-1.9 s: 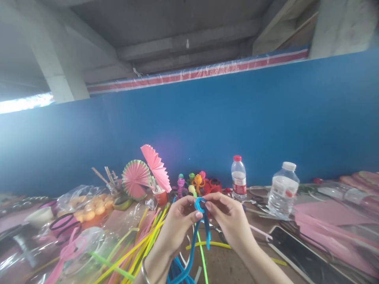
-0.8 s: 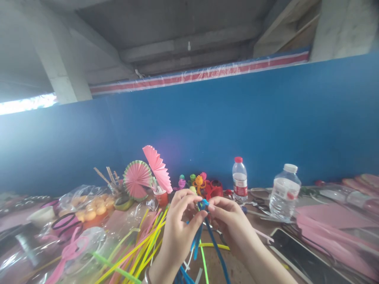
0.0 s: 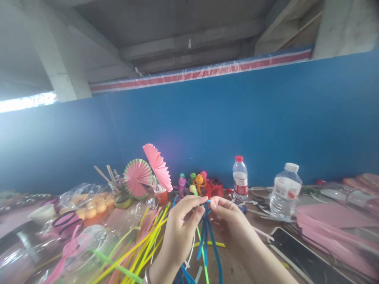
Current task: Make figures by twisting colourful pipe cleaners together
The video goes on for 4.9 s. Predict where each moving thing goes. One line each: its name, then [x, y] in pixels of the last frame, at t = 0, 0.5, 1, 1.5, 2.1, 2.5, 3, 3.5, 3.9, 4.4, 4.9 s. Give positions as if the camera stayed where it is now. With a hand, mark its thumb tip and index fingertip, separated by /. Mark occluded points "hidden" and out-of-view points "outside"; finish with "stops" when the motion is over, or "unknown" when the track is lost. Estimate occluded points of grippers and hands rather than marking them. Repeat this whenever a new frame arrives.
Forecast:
blue pipe cleaner figure: [206, 208] [203, 206] [203, 208] [202, 209] [201, 208] [195, 209] [206, 219] [199, 248] [188, 239] [218, 269] [198, 252]
left hand: [203, 208]/[207, 196] [202, 207]/[203, 209] [197, 203]/[206, 208] [205, 213]/[202, 205] [199, 214]/[203, 205] [191, 210]/[195, 206] [195, 226]/[198, 224] [203, 260]/[205, 259] [188, 246]/[195, 250] [214, 278]/[213, 271] [194, 250]/[195, 250]
right hand: [211, 201]/[214, 210] [209, 200]/[208, 211] [209, 202]/[211, 213] [206, 207]/[210, 215] [202, 208]/[205, 212] [192, 230]/[193, 212] [207, 224]/[207, 248] [204, 272]/[204, 269] [203, 264]/[207, 264] [229, 242]/[227, 240] outside

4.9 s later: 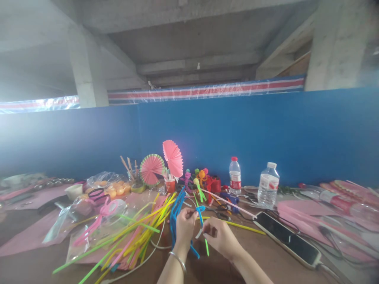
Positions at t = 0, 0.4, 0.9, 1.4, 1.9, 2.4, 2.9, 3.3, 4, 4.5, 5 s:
blue pipe cleaner figure: [200, 211] [204, 210] [210, 214] [210, 214] [208, 212] [210, 214] [207, 216] [208, 215] [208, 219] [205, 218] [208, 216]
left hand: [197, 211]/[197, 214] [201, 214]/[201, 212] [205, 219]/[207, 218] [206, 219]/[209, 217] [204, 217]/[206, 216] [209, 219]/[209, 215] [210, 221]/[208, 211] [207, 217]/[209, 211] [207, 218]/[208, 218] [205, 215]/[206, 214] [210, 220]/[209, 211]
right hand: [206, 234]/[204, 233] [210, 214]/[211, 206] [209, 218]/[208, 208] [210, 216]/[210, 205] [214, 213]/[211, 206] [214, 212]/[213, 211] [211, 215]/[209, 210] [211, 216]/[210, 214] [213, 218]/[209, 220] [210, 219]/[209, 215] [212, 218]/[211, 218]

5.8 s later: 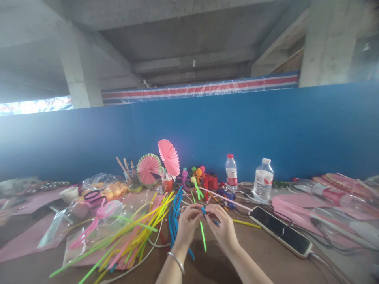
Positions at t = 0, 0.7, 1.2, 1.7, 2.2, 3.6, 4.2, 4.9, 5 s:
left hand: [203, 214]/[205, 214] [202, 213]/[203, 211] [202, 213]/[205, 214] [203, 212]/[205, 214] [207, 220]/[206, 208] [202, 213]/[203, 210] [202, 214]/[199, 207] [200, 211]/[202, 210] [200, 212]/[202, 211]
right hand: [208, 216]/[205, 213] [208, 215]/[206, 216] [209, 217]/[208, 220] [209, 216]/[208, 220] [208, 211]/[206, 213] [207, 214]/[203, 209] [207, 216]/[205, 215] [216, 212]/[214, 205] [213, 214]/[212, 205]

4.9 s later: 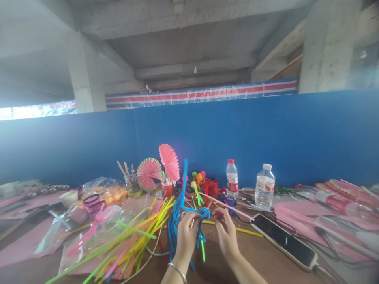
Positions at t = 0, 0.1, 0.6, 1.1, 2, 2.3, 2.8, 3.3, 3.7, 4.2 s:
left hand: [200, 218]/[202, 217] [200, 219]/[203, 217] [201, 223]/[201, 216] [205, 225]/[208, 217] [205, 224]/[208, 215] [205, 225]/[207, 215] [203, 223]/[201, 212] [202, 219]/[197, 211] [204, 222]/[200, 208] [206, 222]/[203, 208]
right hand: [217, 219]/[215, 212] [213, 222]/[212, 212] [211, 218]/[210, 214] [211, 217]/[211, 216] [208, 219]/[208, 215] [209, 220]/[208, 221] [211, 220]/[210, 212] [211, 217]/[211, 219] [213, 215]/[212, 215] [210, 217]/[208, 214]

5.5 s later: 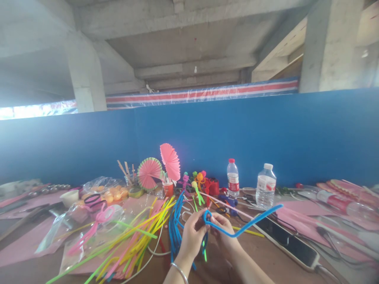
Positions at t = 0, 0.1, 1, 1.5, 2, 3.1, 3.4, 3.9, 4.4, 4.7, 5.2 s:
blue pipe cleaner figure: [207, 217] [207, 217] [200, 210] [198, 208] [200, 210] [200, 211] [205, 217] [214, 226] [201, 211] [205, 217] [211, 221]
left hand: [209, 225]/[207, 209] [209, 225]/[208, 209] [202, 217]/[197, 210] [197, 214]/[194, 208] [198, 216]/[196, 213] [197, 216]/[193, 215] [202, 222]/[202, 220] [211, 229]/[205, 223] [196, 216]/[193, 214] [201, 223]/[202, 219] [203, 226]/[209, 221]
right hand: [211, 217]/[207, 218] [211, 218]/[208, 219] [214, 214]/[214, 215] [215, 213]/[216, 214] [211, 217]/[211, 213] [207, 223]/[208, 222] [205, 228]/[203, 228] [215, 212]/[216, 214] [206, 226]/[206, 227] [211, 218]/[210, 218] [218, 211]/[216, 215]

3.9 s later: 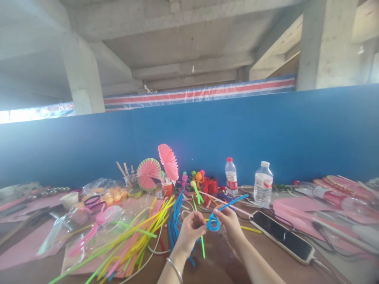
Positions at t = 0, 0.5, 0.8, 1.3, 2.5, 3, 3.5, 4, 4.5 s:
blue pipe cleaner figure: [213, 224] [199, 210] [204, 216] [209, 219] [199, 209] [207, 217] [218, 232] [200, 210] [201, 213]
left hand: [209, 227]/[204, 221] [195, 215]/[192, 213] [199, 221]/[201, 217] [202, 224]/[207, 219] [195, 214]/[195, 210] [202, 223]/[205, 219] [215, 234]/[214, 228] [196, 214]/[197, 212] [196, 218]/[199, 209]
right hand: [214, 210]/[214, 212] [205, 224]/[204, 225] [209, 216]/[208, 216] [216, 209]/[214, 213] [209, 218]/[210, 221] [211, 213]/[211, 213] [212, 214]/[213, 216] [208, 217]/[209, 218] [206, 222]/[202, 223]

